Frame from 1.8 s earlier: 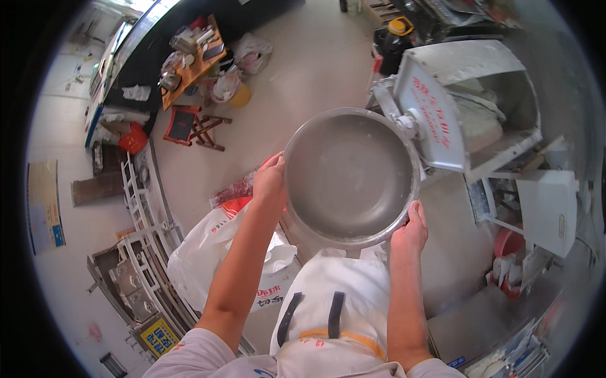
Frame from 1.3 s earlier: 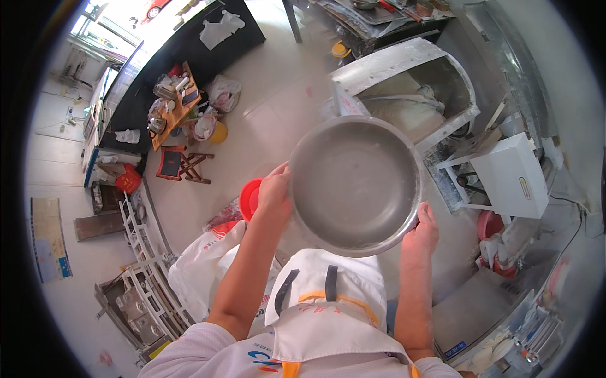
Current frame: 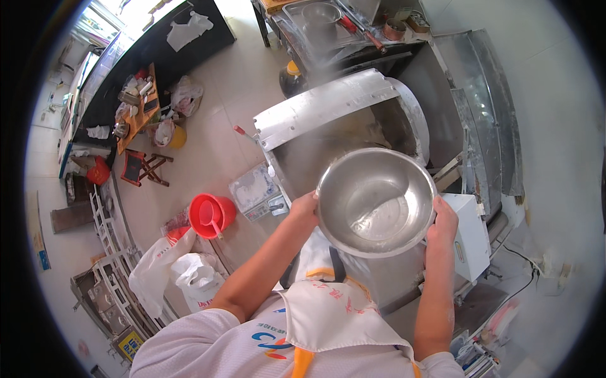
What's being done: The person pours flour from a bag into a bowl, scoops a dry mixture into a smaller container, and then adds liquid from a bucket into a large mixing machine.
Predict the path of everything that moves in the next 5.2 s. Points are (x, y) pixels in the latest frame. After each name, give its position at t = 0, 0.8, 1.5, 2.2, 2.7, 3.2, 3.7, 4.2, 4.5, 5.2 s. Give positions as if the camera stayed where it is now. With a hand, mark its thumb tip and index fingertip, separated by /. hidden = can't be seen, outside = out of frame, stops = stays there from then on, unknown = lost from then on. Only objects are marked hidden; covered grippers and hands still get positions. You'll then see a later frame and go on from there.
large stainless steel bowl: (376, 202) (362, 152) (390, 156) (397, 173) (385, 156) (373, 173) (405, 213) (393, 233) (391, 213) (401, 196)
left hand: (322, 195)/(328, 188) (334, 180)/(335, 183) (342, 179)/(347, 183) (345, 182)/(352, 185) (320, 200)/(327, 201) (272, 278)/(274, 284) (310, 317)/(310, 321) (300, 323)/(302, 324) (306, 323)/(308, 323) (311, 327)/(309, 333)
right hand: (437, 198)/(435, 194) (376, 77)/(383, 73) (432, 110)/(430, 112) (431, 122)/(436, 122) (434, 141)/(427, 110) (436, 162)/(405, 141) (459, 190)/(449, 204) (464, 211)/(453, 230) (469, 193)/(455, 206) (475, 179)/(465, 182)

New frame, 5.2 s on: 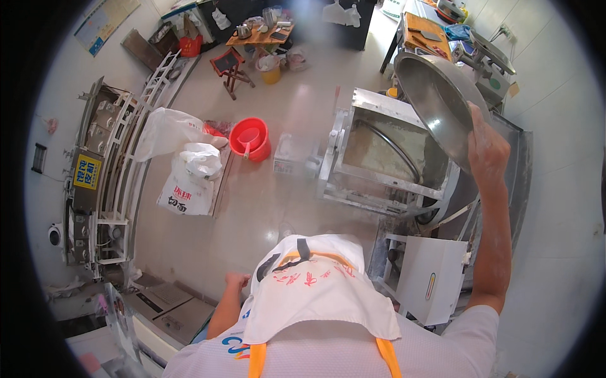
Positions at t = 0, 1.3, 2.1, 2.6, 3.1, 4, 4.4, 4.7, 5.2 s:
large stainless steel bowl: (439, 109) (429, 125) (438, 139) (320, 92) (259, 134) (248, 135) stops
left hand: (251, 275)/(245, 278) (242, 280)/(240, 282) (233, 262)/(232, 263) (240, 262)/(237, 262) (254, 295)/(260, 299) (296, 283)/(298, 286) (333, 285)/(344, 280) (337, 271)/(342, 263) (335, 267)/(336, 263)
right hand: (480, 131)/(472, 102) (452, 135)/(450, 115) (473, 147)/(482, 134) (360, 86)/(368, 81) (275, 136)/(277, 136) (268, 153)/(272, 152) (232, 223)/(233, 221) (236, 299)/(237, 292) (313, 345)/(313, 344)

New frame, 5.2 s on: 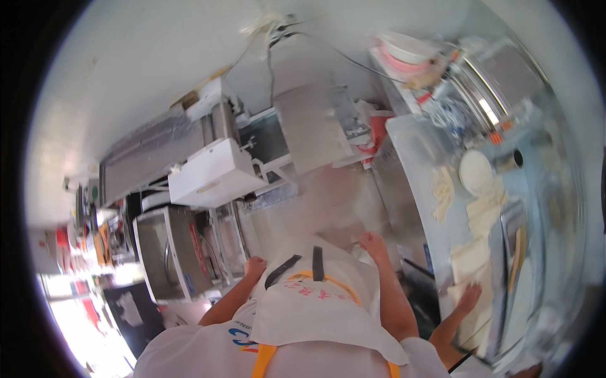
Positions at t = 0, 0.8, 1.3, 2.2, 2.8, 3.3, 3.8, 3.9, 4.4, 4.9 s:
metal mixer lid with white knob: (312, 128) (321, 118) (302, 125) (251, 306) (172, 284) (164, 260) stops
left hand: (267, 263)/(265, 263) (316, 299)/(317, 302) (331, 261)/(333, 262) (269, 344)/(267, 344) (194, 332)/(191, 331) (182, 306)/(183, 308) stops
right hand: (361, 238)/(363, 235) (335, 118)/(342, 117) (317, 119)/(315, 114) (265, 260)/(269, 257) (183, 243)/(180, 236) (176, 230)/(176, 224) (178, 229)/(178, 224) (179, 228)/(180, 224) (173, 232)/(178, 233) (171, 235)/(177, 233)

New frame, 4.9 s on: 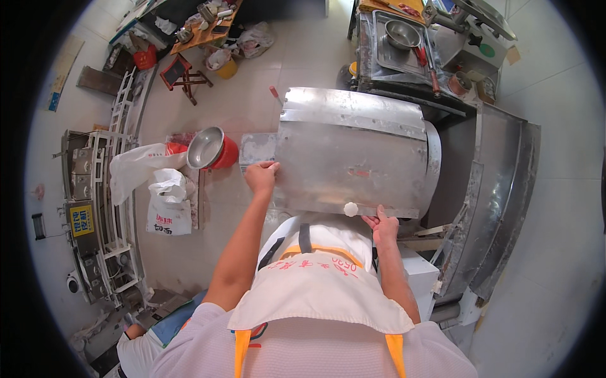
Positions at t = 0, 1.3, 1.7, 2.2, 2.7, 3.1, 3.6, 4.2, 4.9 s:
left hand: (276, 164)/(272, 163) (280, 190)/(278, 185) (282, 196)/(279, 192) (283, 197)/(281, 194) (286, 199)/(283, 201) (338, 206)/(346, 206) (348, 208)/(351, 208) (356, 217)/(356, 214) (356, 220)/(357, 215)
right hand: (380, 204)/(378, 209) (384, 203)/(382, 211) (386, 203)/(382, 210) (388, 205)/(384, 212) (386, 202)/(382, 213) (384, 204)/(381, 217) (339, 182)/(347, 189) (327, 205)/(338, 207) (327, 210)/(323, 205)

